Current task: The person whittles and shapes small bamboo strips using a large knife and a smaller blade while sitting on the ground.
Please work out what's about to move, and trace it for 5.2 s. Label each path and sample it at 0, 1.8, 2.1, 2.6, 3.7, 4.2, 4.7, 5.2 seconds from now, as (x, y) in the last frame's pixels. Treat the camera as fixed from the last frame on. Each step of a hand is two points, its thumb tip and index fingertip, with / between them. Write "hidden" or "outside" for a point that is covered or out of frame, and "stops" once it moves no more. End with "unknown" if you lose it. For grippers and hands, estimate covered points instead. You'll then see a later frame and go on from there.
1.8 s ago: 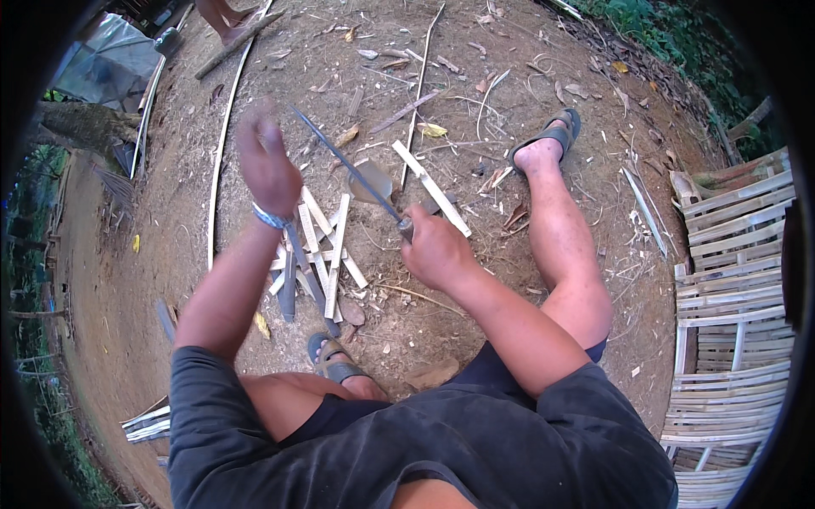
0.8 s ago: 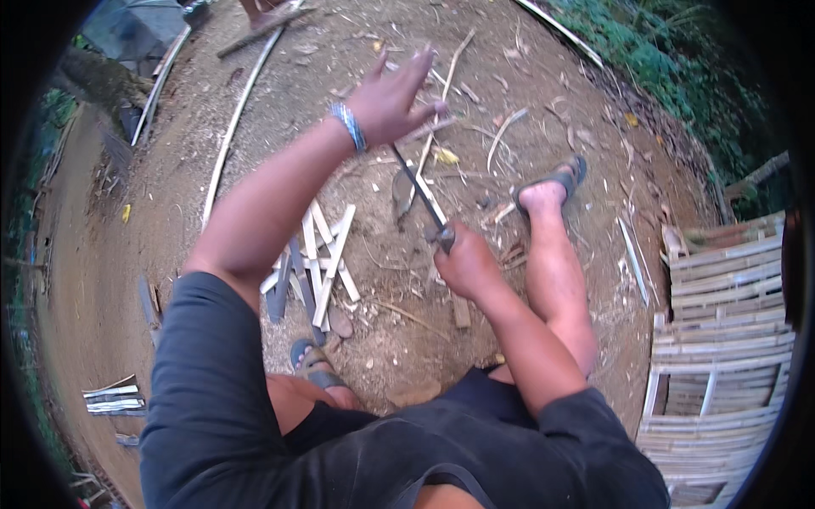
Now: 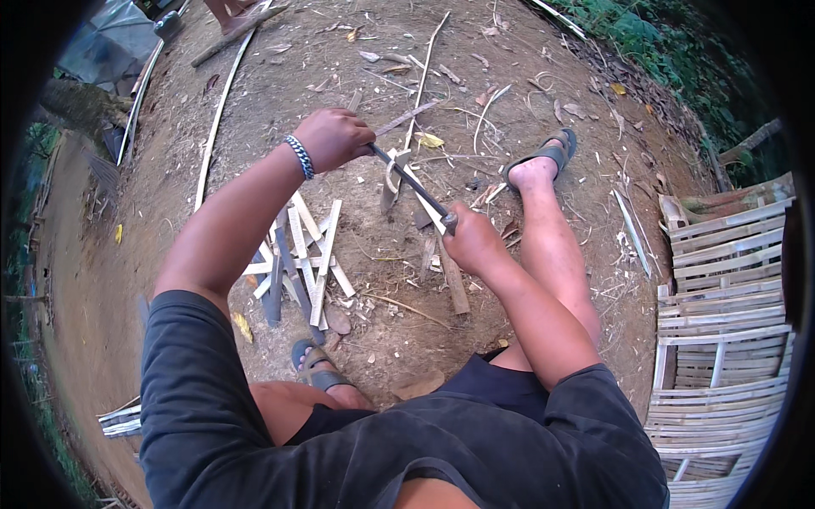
large machete knife: (410, 181) (378, 154) (393, 212) (397, 233) (401, 226) (369, 186) (365, 197) (357, 201)
bamboo piece with node: (393, 178) (391, 127) (381, 172) (331, 194) (312, 178) (384, 221) (370, 236) (368, 239)
left hand: (370, 153)/(367, 139) (281, 207)/(285, 197) (295, 204)/(297, 194) (303, 193)/(279, 192) (312, 184)/(310, 178) (378, 237)/(376, 227) (376, 243)/(367, 232) (367, 246)/(367, 235)
right hand: (449, 234)/(453, 214) (395, 233)/(407, 223) (407, 260)/(417, 252) (416, 280)/(425, 271) (417, 271)/(428, 266) (402, 279)/(414, 258) (399, 281)/(410, 260) (395, 286)/(405, 260)

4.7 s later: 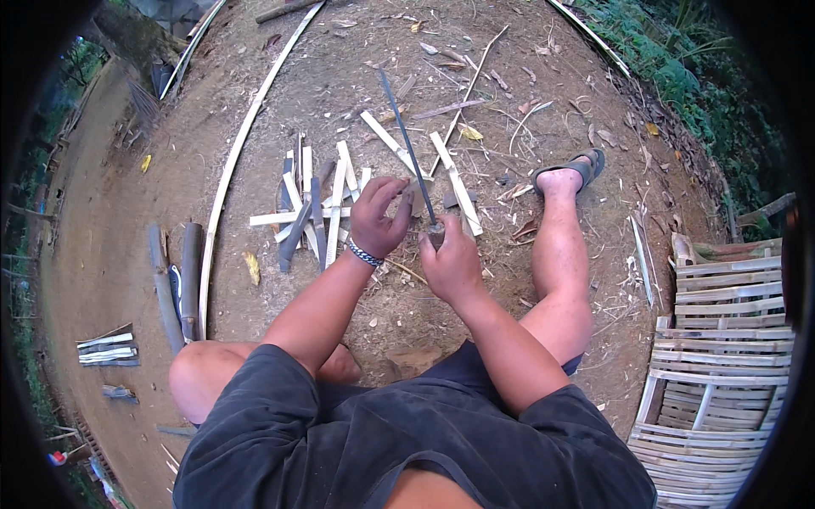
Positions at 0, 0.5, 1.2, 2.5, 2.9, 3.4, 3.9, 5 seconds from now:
large machete knife: (410, 155) (403, 156) (399, 160) (418, 202) (438, 187) (440, 206) (428, 202) (411, 208)
bamboo piece with node: (405, 193) (403, 195) (399, 197) (430, 213) (441, 200) (424, 200) (436, 235) (358, 210)
left hand: (411, 197)/(406, 184) (402, 198)/(406, 186) (401, 196)/(397, 187) (439, 117)/(446, 83) (410, 169)/(414, 150) (402, 177)/(417, 157) (389, 221)/(390, 213) (372, 240)/(365, 241)
right hand: (424, 238)/(438, 221) (419, 241)/(434, 220) (419, 241)/(432, 222) (434, 252)/(444, 236) (468, 236)/(473, 220) (462, 245)/(468, 231) (428, 251)/(436, 255) (437, 254)/(451, 243)

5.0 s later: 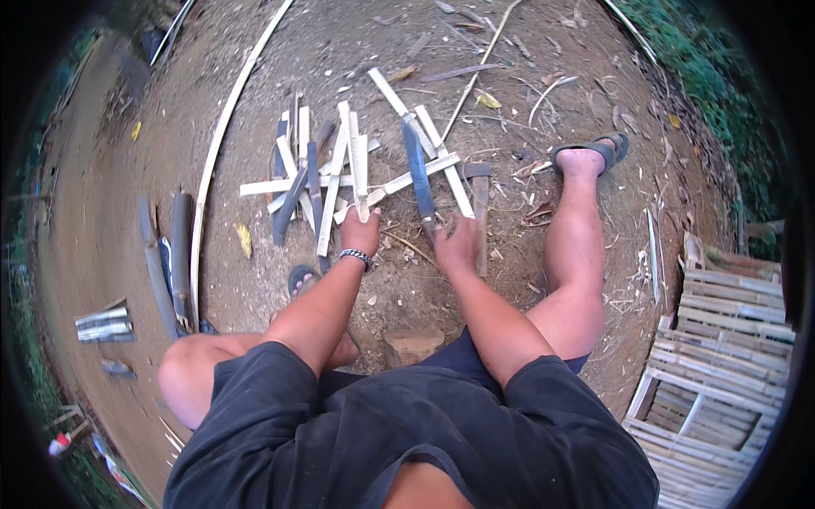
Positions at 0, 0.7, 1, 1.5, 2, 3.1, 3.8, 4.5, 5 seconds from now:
large machete knife: (419, 178) (421, 186) (421, 186) (421, 186) (424, 181) (508, 170) (456, 193) (469, 206) (480, 222)
bamboo piece with node: (360, 176) (191, 103) (188, 178) (247, 147) (281, 97) (391, 170) (329, 161) (362, 142) (389, 141)
wooden-handled hammer: (480, 211) (503, 174) (320, 230) (249, 257) stops
left hand: (375, 210)/(367, 209) (194, 142)/(199, 148) (193, 201)/(201, 192) (234, 184)/(251, 173) (273, 154)/(295, 137) (401, 154)/(397, 138) (327, 140)/(322, 134) (312, 113)/(337, 112) (364, 115)/(378, 115)
right hand: (444, 229)/(461, 218) (490, 199)/(504, 188) (341, 258)/(347, 236) (320, 258)/(325, 234) (439, 247)/(452, 228) (480, 208)/(487, 204) (444, 235)/(460, 224) (447, 255)/(462, 244) (457, 277)/(467, 274)

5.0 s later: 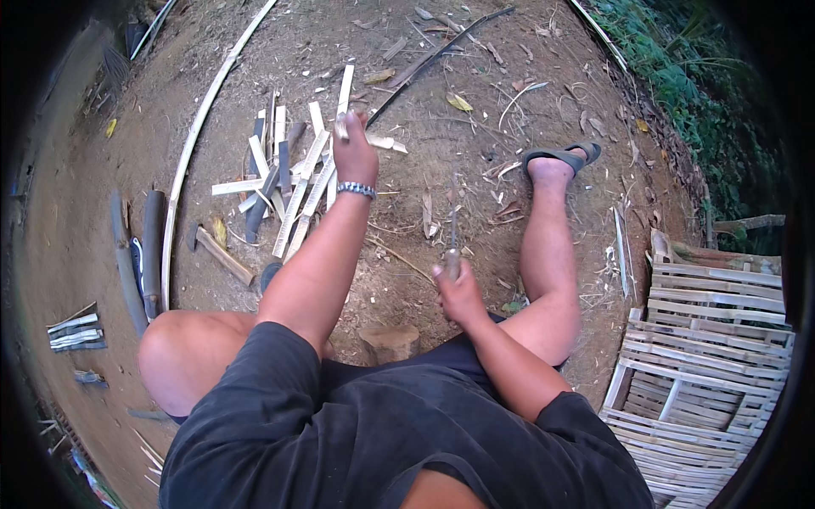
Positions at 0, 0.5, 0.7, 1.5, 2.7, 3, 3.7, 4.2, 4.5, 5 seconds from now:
large machete knife: (455, 219) (425, 163) (416, 164) (399, 156) (435, 169) (432, 175) (389, 180) (412, 169) (407, 172) (438, 186)
bamboo piece with node: (369, 139) (356, 148) (360, 147) (404, 166) (422, 164) (418, 164) (397, 167) (403, 169) (403, 166) (412, 170)
left hand: (348, 113)/(360, 114) (317, 137)/(325, 145) (332, 134)/(335, 145) (386, 161)/(369, 173) (402, 162)/(385, 175) (401, 158)/(383, 172) (364, 161)/(352, 179) (377, 160)/(366, 179) (375, 164)/(365, 182) (385, 162)/(376, 179)
right hand: (432, 273)/(441, 270) (417, 215)/(425, 211) (411, 218)/(420, 211) (410, 220)/(413, 211) (426, 225)/(426, 216) (425, 222)/(428, 212) (407, 233)/(405, 221) (420, 235)/(418, 219) (422, 235)/(417, 221) (427, 234)/(428, 224)

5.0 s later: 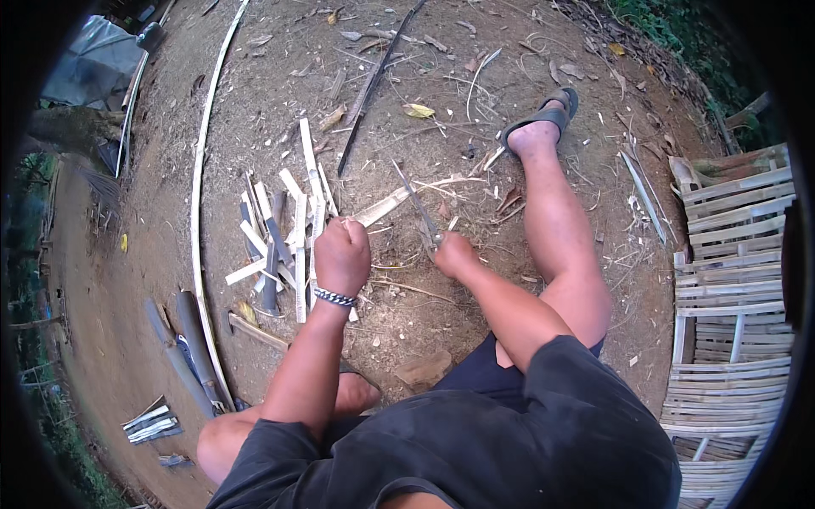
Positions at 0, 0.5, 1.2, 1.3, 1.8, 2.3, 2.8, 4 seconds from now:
large machete knife: (418, 207) (420, 213) (406, 203) (396, 201) (419, 207) (370, 212) (433, 199) (377, 222)
bamboo piece with node: (373, 213) (363, 207) (358, 210) (350, 213) (354, 211) (362, 211) (377, 206) (376, 237)
left hand: (343, 218)/(345, 235) (321, 215)/(327, 236) (310, 227)/(324, 242) (308, 228)/(323, 243) (313, 222)/(324, 237) (329, 222)/(323, 230) (350, 226)/(340, 226) (365, 251)/(354, 249)
right hand: (427, 257)/(426, 245) (436, 261)/(439, 250) (422, 258)/(420, 244) (422, 257)/(420, 244) (435, 259)/(437, 250) (417, 261)/(417, 248) (446, 252)/(448, 243) (421, 276)/(418, 260)

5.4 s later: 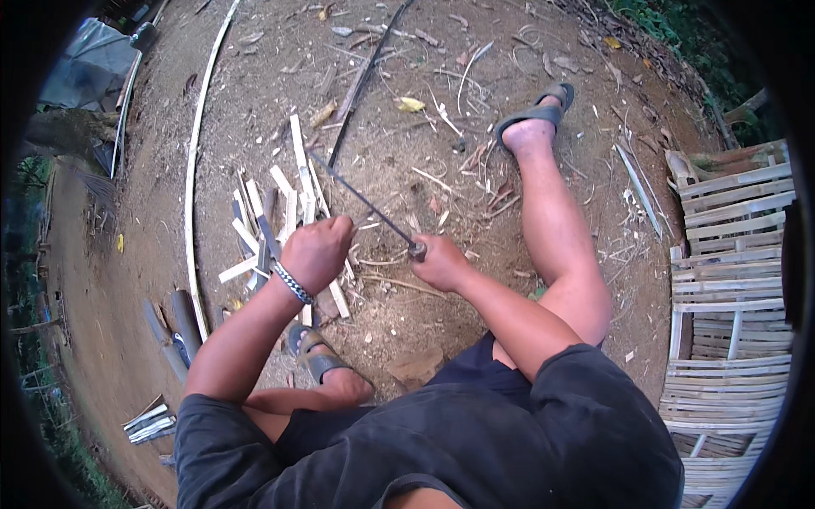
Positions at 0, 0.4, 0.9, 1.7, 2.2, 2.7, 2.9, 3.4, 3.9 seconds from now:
large machete knife: (367, 204) (406, 197) (428, 208) (392, 199) (428, 186) (402, 176) (379, 184) (344, 200) (380, 191)
bamboo piece with node: (363, 216) (363, 221) (357, 216) (362, 206) (346, 201) (348, 203) (353, 203) (350, 205) (353, 194)
left hand: (349, 233)/(338, 234) (342, 243)/(333, 244) (341, 236)/(332, 237) (334, 226)/(325, 226) (306, 223)/(306, 215) (328, 222)/(323, 212) (328, 222)/(316, 224) (329, 223)/(318, 229) (322, 211)/(314, 216)
right hand: (423, 257)/(421, 247) (431, 258)/(426, 245) (443, 248)/(444, 238) (433, 250)/(431, 242) (438, 241)/(442, 239) (416, 241)/(422, 234) (401, 248)/(406, 236) (406, 255)/(400, 235) (413, 248)/(411, 238)

